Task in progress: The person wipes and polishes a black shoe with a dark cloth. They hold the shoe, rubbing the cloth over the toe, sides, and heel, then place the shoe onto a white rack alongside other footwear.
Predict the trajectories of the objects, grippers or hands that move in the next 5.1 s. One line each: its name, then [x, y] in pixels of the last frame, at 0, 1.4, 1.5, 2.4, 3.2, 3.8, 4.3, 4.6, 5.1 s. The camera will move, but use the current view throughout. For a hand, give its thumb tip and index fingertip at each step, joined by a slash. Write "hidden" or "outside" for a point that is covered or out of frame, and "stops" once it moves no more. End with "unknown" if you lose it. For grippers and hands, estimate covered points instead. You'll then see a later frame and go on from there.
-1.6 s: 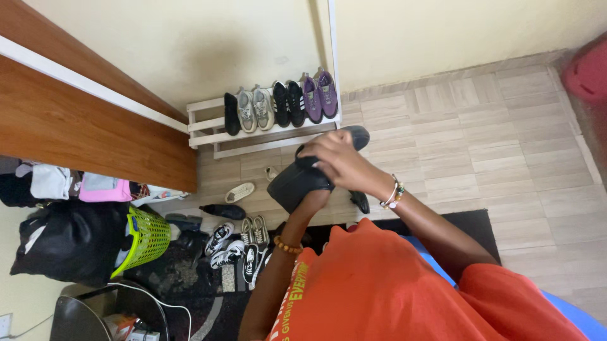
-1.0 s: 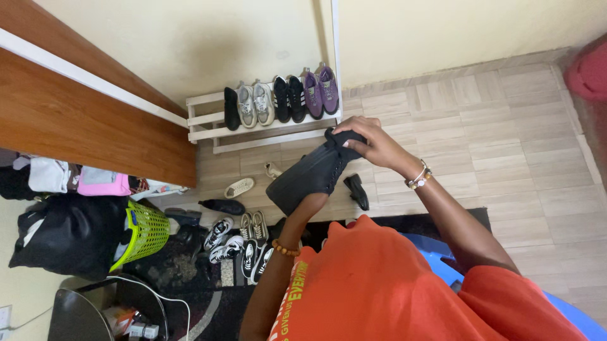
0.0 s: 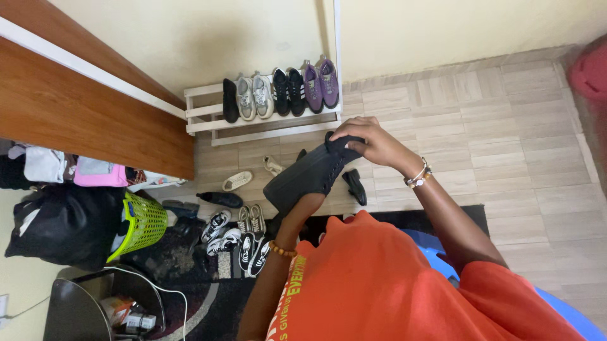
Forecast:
black lace-up sneaker: [307, 173] [305, 149] [307, 148] [310, 127] [295, 117] [298, 117] [311, 123] [310, 143] [300, 138]
dark cloth: [342, 144] [355, 113] [357, 110] [344, 114] [322, 155] [321, 140] [330, 145] [341, 108] [337, 124]
left hand: [322, 171]/[321, 160] [299, 164]/[300, 154] [300, 163]/[302, 152] [304, 143]/[312, 127] [285, 136]/[293, 124] [293, 137]/[300, 122] [306, 143]/[314, 130] [314, 155]/[317, 144] [316, 151]/[316, 141]
right hand: [347, 150]/[332, 140] [354, 116]/[353, 98] [356, 110]/[360, 92] [341, 118]/[349, 101] [323, 156]/[324, 138] [319, 143]/[319, 125] [327, 148]/[328, 129] [338, 112]/[345, 95] [329, 124]/[341, 110]

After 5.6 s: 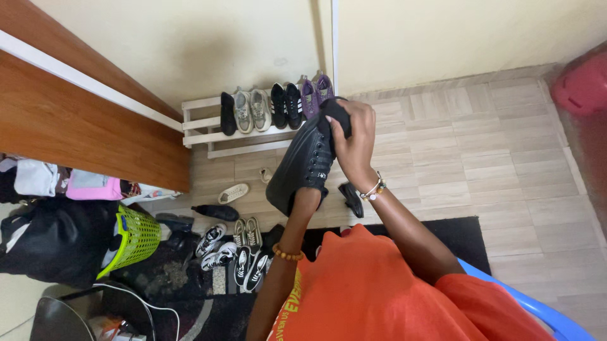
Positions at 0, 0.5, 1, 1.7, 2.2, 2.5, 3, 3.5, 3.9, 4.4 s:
black lace-up sneaker: [303, 159] [292, 148] [304, 150] [287, 144] [294, 156] [283, 150] [283, 147] [299, 147] [302, 142] [295, 138]
dark cloth: [337, 116] [308, 178] [340, 111] [310, 184] [323, 137] [307, 172] [306, 178] [324, 155] [325, 185] [317, 172]
left hand: [317, 176]/[319, 167] [300, 174]/[298, 166] [300, 171]/[303, 162] [278, 166]/[287, 152] [287, 173]/[298, 156] [272, 169]/[285, 156] [271, 171]/[282, 156] [289, 168]/[300, 151] [291, 164]/[304, 149] [280, 160]/[293, 146]
right hand: [333, 120]/[340, 105] [305, 176]/[306, 159] [335, 113]/[347, 99] [308, 187]/[314, 170] [318, 140]/[327, 126] [304, 172]/[310, 155] [304, 178]/[309, 162] [322, 162]/[330, 147] [326, 187]/[331, 172] [315, 173]/[322, 157]

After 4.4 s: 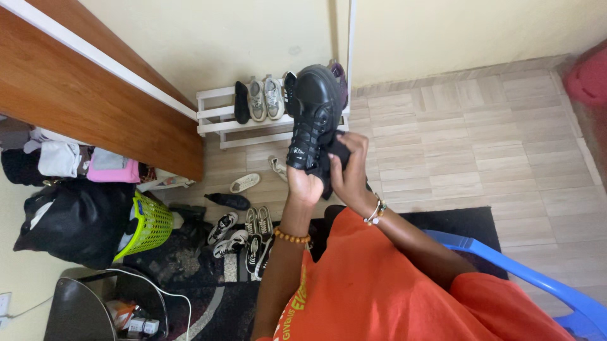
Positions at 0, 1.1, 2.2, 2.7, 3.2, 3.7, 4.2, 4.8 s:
black lace-up sneaker: [314, 120] [296, 98] [294, 106] [302, 97] [293, 116] [303, 129] [296, 142] [286, 144]
dark cloth: [336, 152] [328, 173] [340, 161] [345, 154] [335, 152] [338, 137] [329, 125] [322, 134]
left hand: [299, 142]/[312, 128] [283, 114]/[289, 98] [310, 148]/[312, 139] [336, 154]/[331, 142] [320, 138]/[319, 146] [292, 126]/[295, 149] [313, 134]/[316, 148] [304, 132]/[305, 147]
right hand: [333, 154]/[341, 137] [334, 154]/[318, 154] [339, 133]/[323, 142] [347, 127]/[331, 133] [341, 125]/[323, 129] [336, 139]/[345, 118] [325, 123]/[325, 108] [323, 134]/[323, 118]

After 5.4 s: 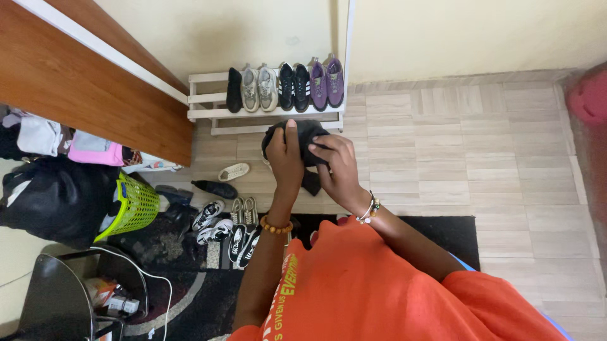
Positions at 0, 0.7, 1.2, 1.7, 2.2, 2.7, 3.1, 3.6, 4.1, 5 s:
black lace-up sneaker: [298, 139] [298, 144] [309, 150] [305, 147] [311, 151] [312, 135] [315, 128] [311, 129] [307, 135] [313, 124]
dark cloth: [316, 148] [328, 134] [328, 133] [346, 159] [351, 166] [349, 164] [350, 157] [345, 158] [347, 156] [349, 164]
left hand: [290, 123]/[292, 144] [317, 138]/[309, 155] [339, 157]/[324, 169] [339, 166]/[324, 171] [347, 182]/[331, 184] [346, 180]/[335, 172] [315, 150]/[304, 129] [320, 151]/[289, 124] [305, 150]/[286, 130] [315, 150]/[294, 123]
right hand: [320, 158]/[312, 147] [325, 130]/[319, 124] [327, 132]/[322, 127] [327, 140]/[330, 151] [333, 160]/[334, 151] [340, 146]/[339, 144] [344, 141]/[340, 137] [335, 143]/[332, 132] [335, 150]/[338, 150] [332, 154]/[350, 146]

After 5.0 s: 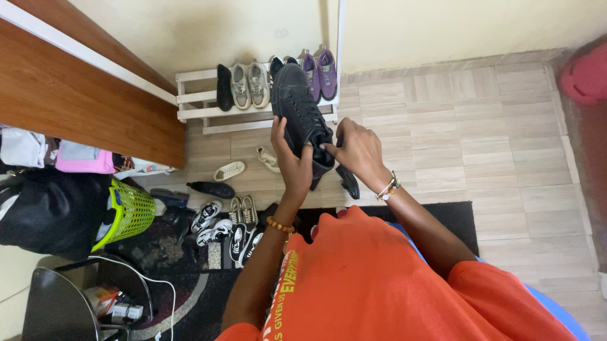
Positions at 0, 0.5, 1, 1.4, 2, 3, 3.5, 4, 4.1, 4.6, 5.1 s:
black lace-up sneaker: [303, 117] [310, 120] [312, 131] [317, 140] [309, 142] [312, 134] [315, 137] [314, 140] [315, 140] [321, 131] [326, 121]
dark cloth: [341, 156] [345, 168] [343, 169] [341, 169] [341, 170] [340, 160] hidden hidden hidden [346, 136] [348, 130]
left hand: [306, 144]/[283, 118] [314, 149]/[293, 122] [337, 158]/[317, 110] [324, 151]/[316, 104] [305, 140]/[305, 118] [305, 139]/[308, 114] [315, 139]/[315, 118] [307, 141]/[311, 119] [309, 141]/[312, 120] [316, 136]/[311, 114] [334, 163]/[305, 129]
right hand: [324, 147]/[342, 138] [336, 138]/[340, 132] [335, 141]/[339, 136] [334, 148]/[338, 146] [319, 156]/[335, 150] [324, 146]/[330, 137] [323, 142]/[328, 128] [323, 159]/[323, 128] [323, 156]/[327, 125] [340, 135]/[338, 112] [346, 125]/[340, 110]

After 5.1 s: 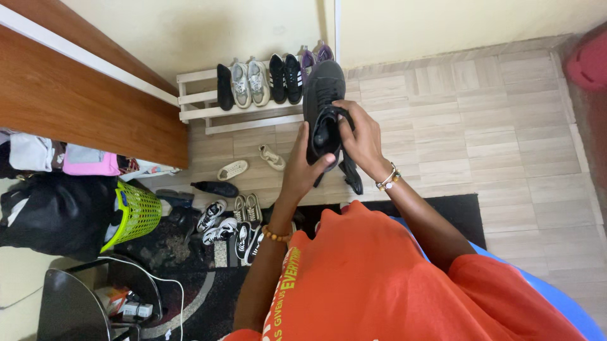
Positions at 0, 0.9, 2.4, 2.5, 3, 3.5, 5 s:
black lace-up sneaker: [323, 114] [324, 127] [306, 121] [308, 119] [308, 128] [309, 126] [309, 116]
dark cloth: [345, 121] [356, 102] [305, 155] [311, 149] [340, 115] [311, 152] [318, 138]
left hand: [333, 156]/[304, 123] [314, 150]/[301, 133] [283, 155]/[281, 142] [284, 156]/[280, 142] [292, 160]/[288, 143] [285, 163]/[282, 144] [286, 156]/[282, 138]
right hand: [344, 117]/[337, 102] [378, 75]/[378, 78] [304, 163]/[298, 147] [304, 159]/[306, 133] [338, 114]/[342, 102] [303, 159]/[317, 127] [321, 146]/[318, 126]

